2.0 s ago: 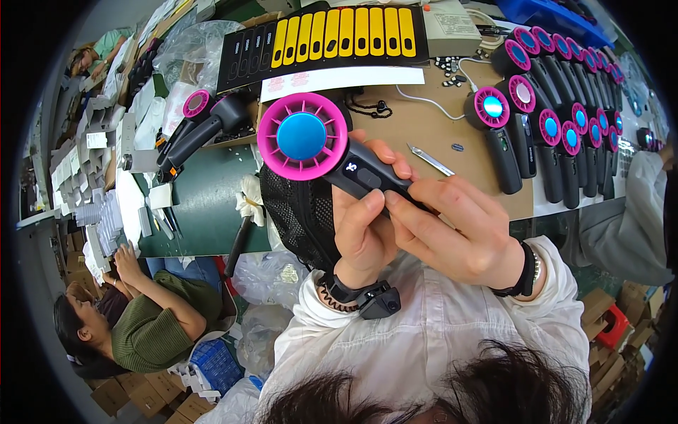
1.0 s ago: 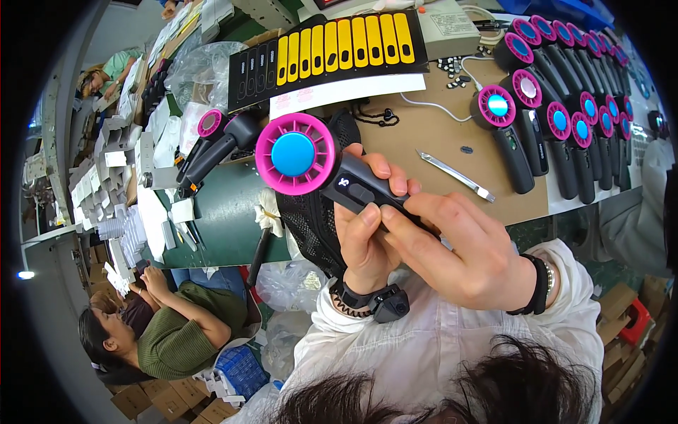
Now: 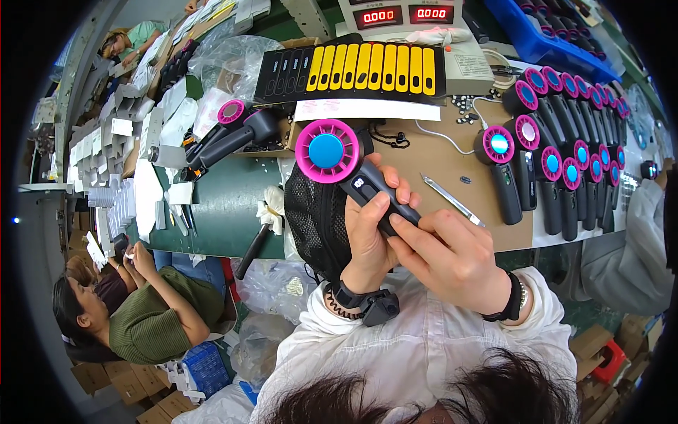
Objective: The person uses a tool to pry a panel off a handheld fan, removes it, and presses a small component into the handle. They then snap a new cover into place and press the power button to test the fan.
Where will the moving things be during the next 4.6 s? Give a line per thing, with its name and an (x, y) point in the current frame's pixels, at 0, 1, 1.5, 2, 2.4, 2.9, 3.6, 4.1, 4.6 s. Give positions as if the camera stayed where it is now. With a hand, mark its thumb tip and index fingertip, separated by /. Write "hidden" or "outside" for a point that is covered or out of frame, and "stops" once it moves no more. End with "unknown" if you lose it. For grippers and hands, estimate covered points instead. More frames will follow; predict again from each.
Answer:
black handheld fan with pink grille and blue center: (357, 177) (352, 176) (349, 182) (353, 179) (357, 179) (359, 178) (364, 178) (375, 162) (380, 161)
left hand: (382, 198)/(373, 156) (363, 193)/(374, 166) (354, 194)/(378, 175) (350, 190)/(385, 177) (348, 181)/(388, 175) (382, 194)/(384, 166) (395, 202)/(385, 165) (393, 205)/(401, 160) (396, 202)/(402, 154)

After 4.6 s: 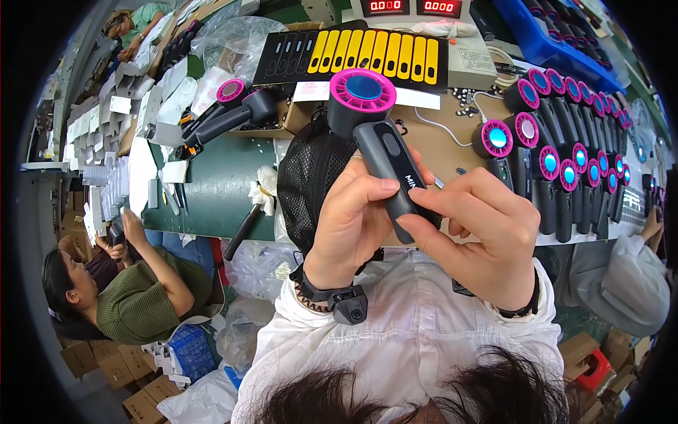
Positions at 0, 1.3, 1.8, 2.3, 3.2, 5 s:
black handheld fan with pink grille and blue center: (378, 140) (395, 154) (391, 155) (390, 159) (399, 160) (385, 154)
left hand: (392, 183)/(401, 137) (390, 230)/(417, 138) (382, 243)/(416, 137) (376, 255)/(418, 139) (378, 248)/(423, 142) (386, 169)/(408, 142)
right hand: (419, 218)/(424, 192) (389, 269)/(428, 210) (414, 272)/(425, 241) (411, 276)/(419, 259) (418, 275)/(425, 250) (401, 253)/(398, 241)

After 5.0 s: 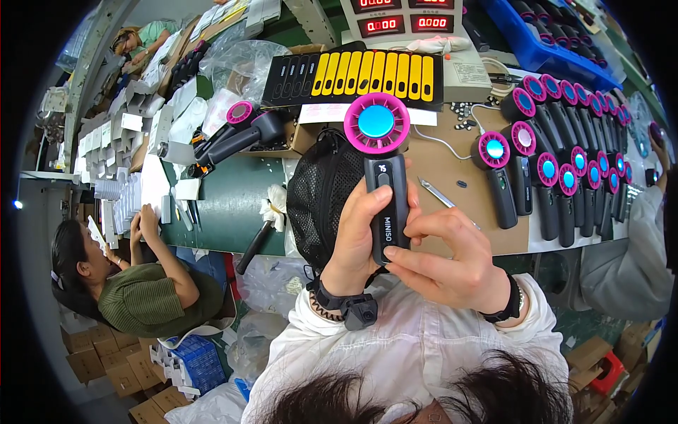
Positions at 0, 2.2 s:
left hand: (384, 187)/(406, 160) (376, 174)/(401, 164)

